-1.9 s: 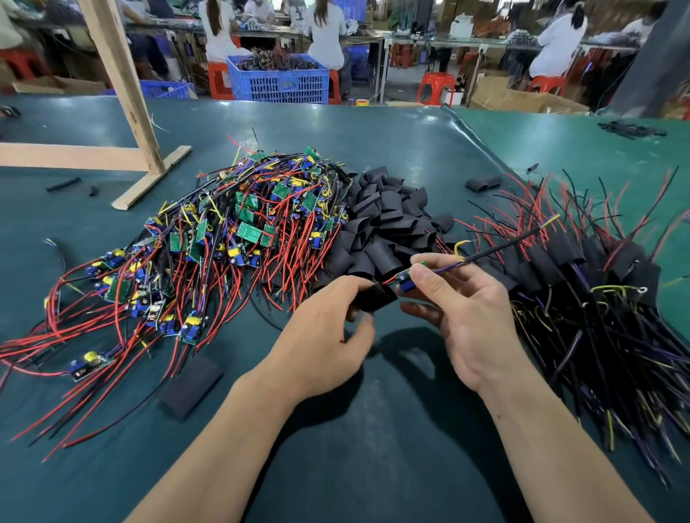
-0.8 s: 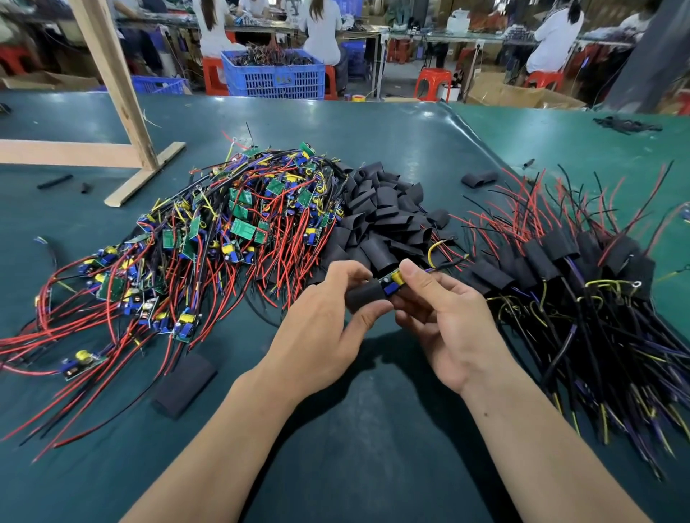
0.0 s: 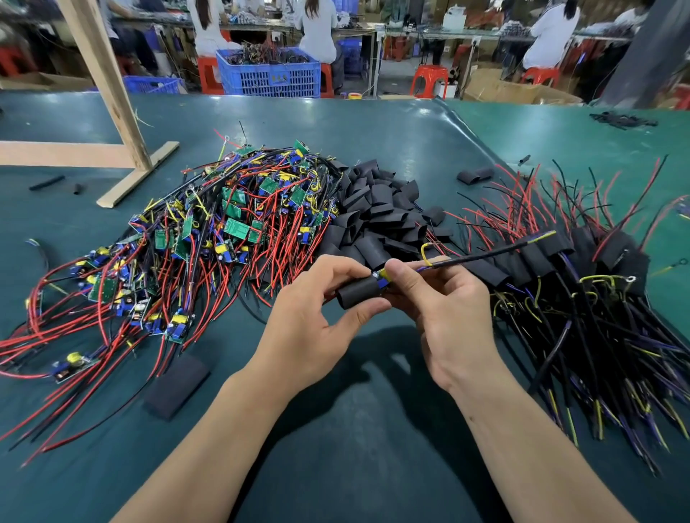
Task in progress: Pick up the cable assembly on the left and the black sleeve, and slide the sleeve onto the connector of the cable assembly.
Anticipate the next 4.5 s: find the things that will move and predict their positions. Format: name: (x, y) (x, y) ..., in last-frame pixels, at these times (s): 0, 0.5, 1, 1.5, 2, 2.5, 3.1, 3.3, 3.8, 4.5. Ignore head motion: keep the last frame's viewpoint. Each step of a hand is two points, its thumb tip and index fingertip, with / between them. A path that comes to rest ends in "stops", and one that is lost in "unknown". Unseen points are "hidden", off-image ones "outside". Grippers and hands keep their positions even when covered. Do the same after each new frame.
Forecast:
cable assembly with small circuit board: (382, 278) (378, 284) (385, 276) (388, 275) (389, 277) (388, 280) (386, 276) (386, 276) (378, 274) (532, 231)
black sleeve: (358, 291) (355, 294) (366, 281) (373, 285) (373, 288) (373, 296) (371, 289) (371, 289) (355, 279) (521, 218)
left hand: (388, 302)/(368, 273) (384, 303)/(367, 274) (366, 294)/(357, 265) (369, 295)/(361, 263) (366, 302)/(366, 263) (376, 313)/(373, 259) (369, 305)/(363, 280) (368, 304)/(358, 289) (351, 298)/(357, 256) (341, 268)/(341, 252)
right hand: (389, 264)/(398, 268) (383, 276)/(389, 277) (397, 274)/(397, 275) (398, 266)/(400, 273) (396, 271)/(396, 276) (397, 264)/(386, 279) (391, 266)/(382, 282) (392, 265)/(382, 279) (384, 268)/(380, 270) (535, 217)/(518, 246)

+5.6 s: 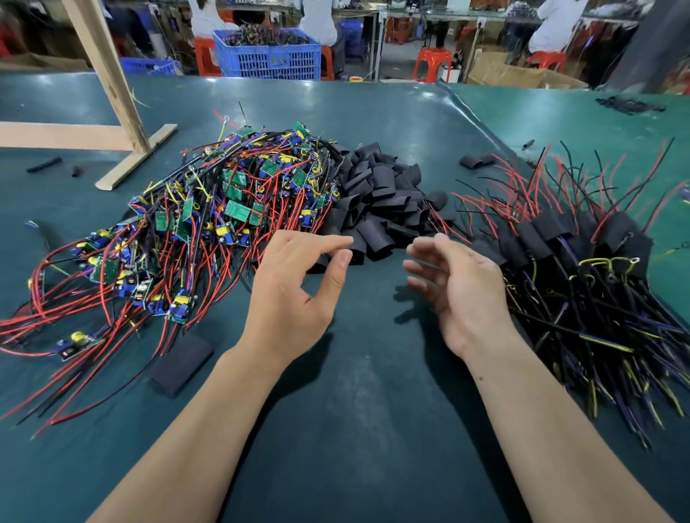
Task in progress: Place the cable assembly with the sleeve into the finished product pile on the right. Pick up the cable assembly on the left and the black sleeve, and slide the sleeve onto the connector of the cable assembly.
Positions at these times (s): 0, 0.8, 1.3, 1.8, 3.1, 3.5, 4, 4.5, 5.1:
cable assembly with small circuit board: hidden hidden hidden hidden (212, 231) (242, 222) (353, 259) (357, 258) (460, 215)
left hand: (341, 253)/(347, 240) (336, 268)/(336, 251) (302, 260)/(292, 243) (275, 249)/(277, 238) (212, 236)/(200, 227) (240, 222)/(240, 217) (359, 273)/(356, 243) (352, 277)/(357, 245) (354, 257)/(341, 246)
right hand: (435, 240)/(417, 246) (465, 264)/(457, 249) (467, 272)/(448, 259) (432, 274)/(411, 268) (415, 273)/(393, 269) (415, 276)/(394, 271) (384, 251)/(372, 246) (416, 233)/(408, 235) (473, 212)/(478, 217)

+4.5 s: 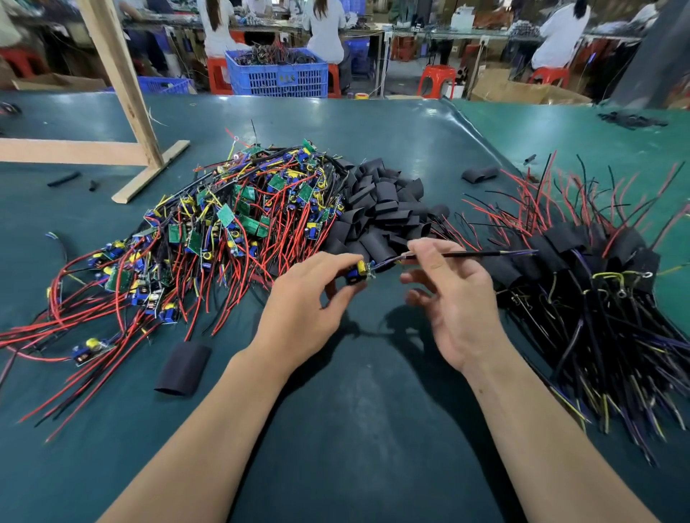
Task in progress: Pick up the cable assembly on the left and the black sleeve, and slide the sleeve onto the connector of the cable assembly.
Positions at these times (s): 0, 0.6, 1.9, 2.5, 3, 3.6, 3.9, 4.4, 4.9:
cable assembly with small circuit board: (359, 270) (459, 229) (459, 239) (467, 239) (495, 243) (480, 247) (484, 245) (478, 243) (501, 240)
black sleeve: hidden hidden (349, 285) (349, 285) (350, 291) (352, 297) (357, 312) (362, 314) (355, 272)
left hand: (354, 288)/(359, 257) (357, 269)/(344, 257) (342, 291)/(330, 292) (311, 272)/(289, 272) (376, 292)/(366, 250) (341, 311)/(372, 279) (344, 317)/(371, 286) (365, 317)/(374, 294) (349, 284)/(353, 254)
right hand: (416, 246)/(408, 247) (471, 226)/(475, 231) (439, 244)/(485, 219) (450, 237)/(493, 213) (472, 233)/(522, 212) (452, 243)/(531, 208) (450, 242)/(536, 205) (451, 234)/(540, 202) (464, 237)/(552, 204)

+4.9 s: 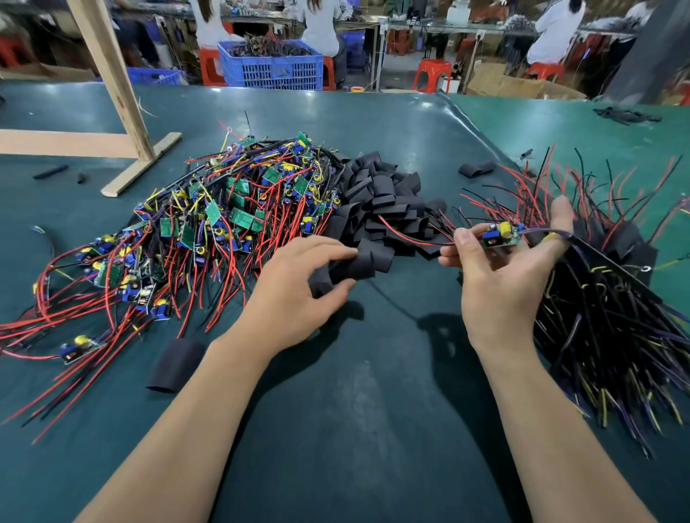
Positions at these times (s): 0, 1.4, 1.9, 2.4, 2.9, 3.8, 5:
cable assembly with small circuit board: (500, 234) (393, 260) (390, 258) (396, 262) (397, 262) (378, 263) (376, 266)
black sleeve: (353, 266) (356, 265) (360, 263) (369, 264) (372, 265) (353, 268) (352, 272)
left hand: (346, 279)/(351, 249) (351, 281)/(357, 250) (353, 281)/(358, 251) (359, 281)/(366, 258) (357, 279)/(363, 270) (365, 281)/(361, 242) (365, 286)/(351, 254)
right hand: (463, 231)/(552, 197) (404, 247)/(409, 222) (399, 252)/(405, 246) (402, 252)/(410, 257) (402, 252)/(408, 255) (389, 261)/(385, 258) (377, 263)/(368, 264)

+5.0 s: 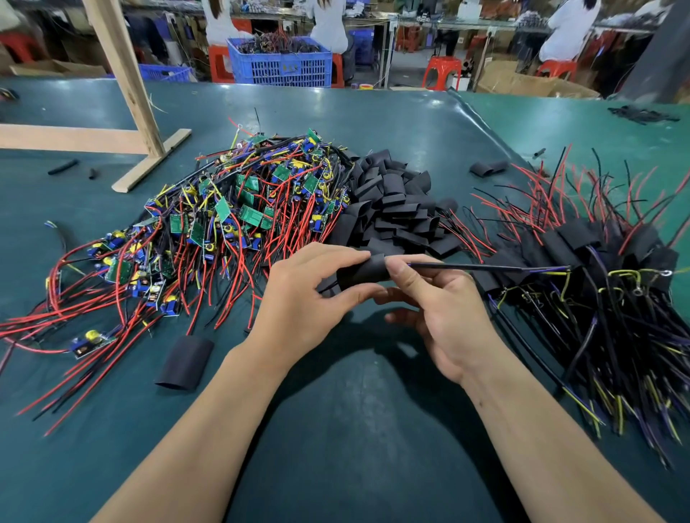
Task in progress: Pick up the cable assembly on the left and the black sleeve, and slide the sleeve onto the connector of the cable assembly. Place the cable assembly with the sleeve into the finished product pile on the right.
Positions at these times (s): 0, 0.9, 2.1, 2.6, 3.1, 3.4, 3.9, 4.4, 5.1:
cable assembly with small circuit board: (388, 266) (408, 241) hidden hidden hidden hidden hidden hidden hidden
black sleeve: (362, 272) (379, 245) hidden hidden hidden hidden hidden hidden hidden
black sleeve: hidden hidden hidden hidden hidden (322, 285) (335, 293) (368, 294) (361, 276)
left hand: (376, 286)/(361, 253) (368, 265)/(351, 230) (339, 249)/(343, 229) (337, 248)/(342, 227) (338, 254)/(341, 235) (339, 276)/(342, 268) (357, 302)/(349, 270) (379, 316)/(368, 256) (243, 222)/(245, 227)
right hand: (389, 263)/(379, 264) (414, 250)/(398, 239) (554, 252)/(511, 249) (509, 254)/(450, 237) (471, 254)/(467, 241) (480, 267)/(475, 246) (453, 273)/(439, 262) (362, 287)/(370, 264) (379, 277)/(372, 285)

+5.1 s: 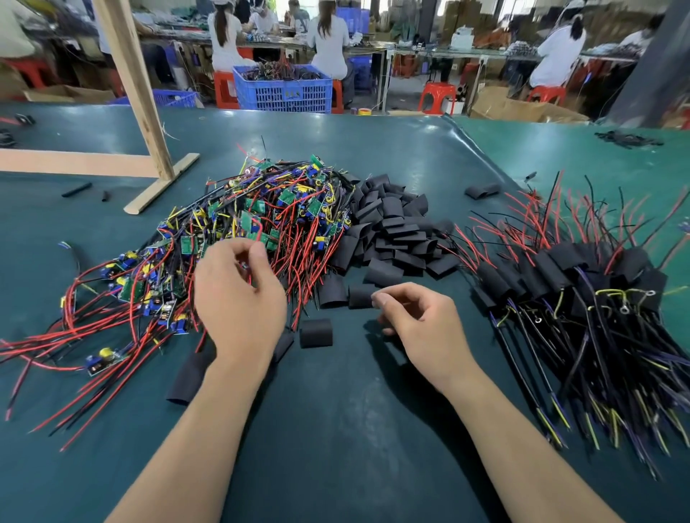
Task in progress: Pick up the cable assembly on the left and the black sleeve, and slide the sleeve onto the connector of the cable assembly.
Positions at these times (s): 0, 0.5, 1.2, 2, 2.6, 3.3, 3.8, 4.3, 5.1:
cable assembly with small circuit board: (254, 242) (410, 268) (387, 315) (458, 273) (420, 292) (440, 271) (459, 259) (509, 250) (500, 258)
black sleeve: hidden hidden hidden hidden (332, 298) (330, 305) (339, 285) (363, 293) (367, 293)
black sleeve: (362, 295) hidden hidden (369, 310) stops
left hand: (252, 245)/(253, 249) (388, 318)/(380, 321) (354, 271)/(367, 261) (361, 319)/(367, 308) (338, 303)/(336, 287) (338, 304)/(338, 293) (344, 299)/(341, 273) (366, 307)/(359, 274) (370, 305)/(355, 277)
right hand: (379, 296)/(373, 304) (405, 273)/(391, 266) (384, 300)/(352, 309) (449, 256)/(448, 252) (409, 275)/(407, 283) (425, 271)/(427, 257) (451, 254)/(458, 239) (486, 244)/(509, 228) (471, 254)/(498, 238)

